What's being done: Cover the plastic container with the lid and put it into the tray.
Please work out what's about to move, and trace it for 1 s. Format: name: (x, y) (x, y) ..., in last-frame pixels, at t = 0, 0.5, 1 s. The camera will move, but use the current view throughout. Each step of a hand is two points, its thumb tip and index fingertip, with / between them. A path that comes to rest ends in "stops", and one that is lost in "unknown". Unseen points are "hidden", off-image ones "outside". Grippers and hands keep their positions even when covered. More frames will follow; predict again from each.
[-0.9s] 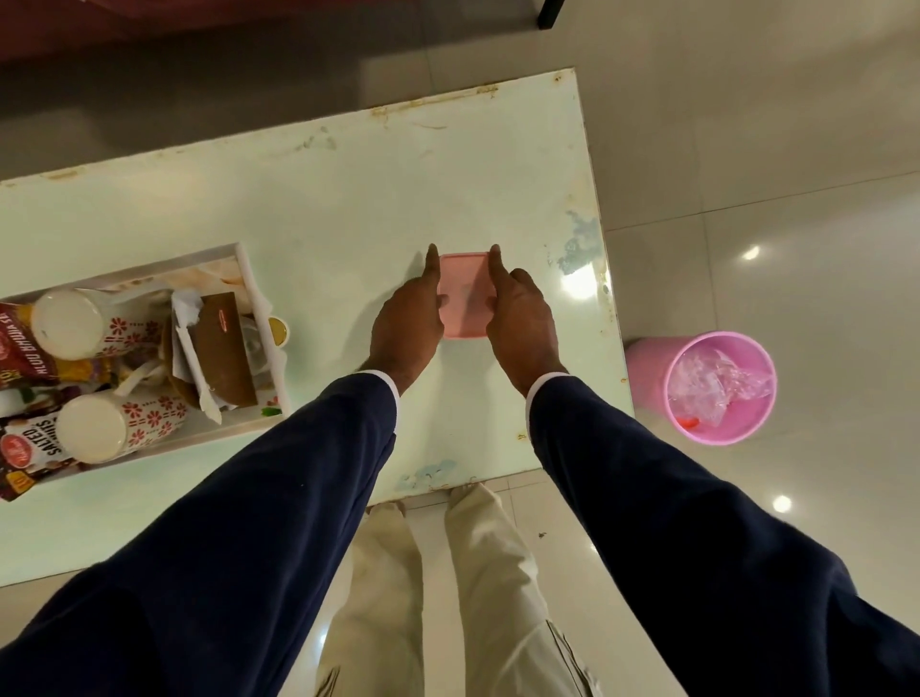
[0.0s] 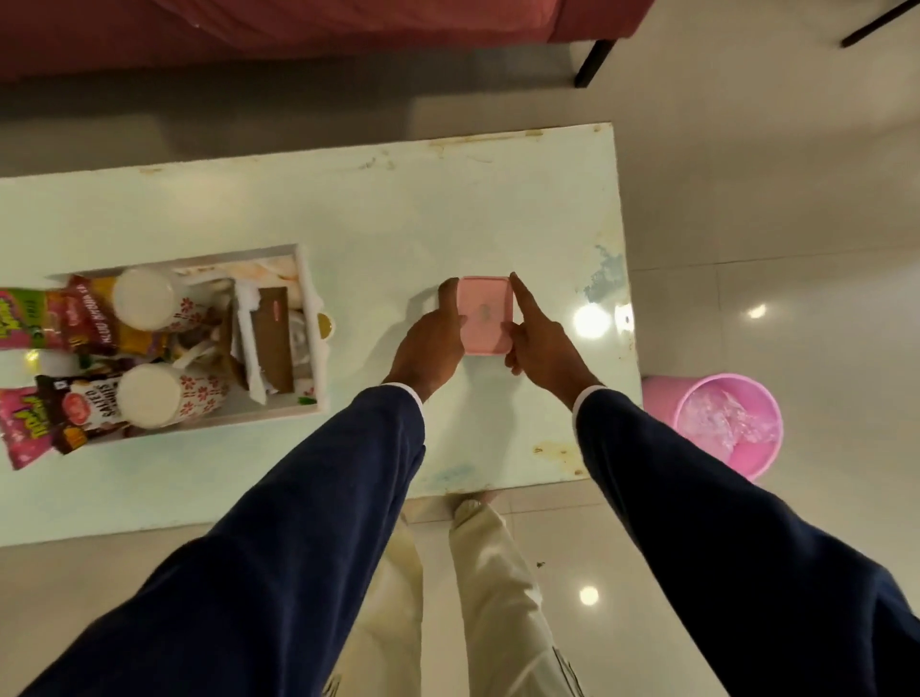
pink plastic container with lid: (484, 315) (354, 339) (347, 340)
left hand: (454, 327)/(450, 277) (346, 382)/(331, 325) (324, 396)/(309, 333)
right hand: (511, 326)/(517, 275) (382, 348)/(383, 296) (378, 346)/(405, 297)

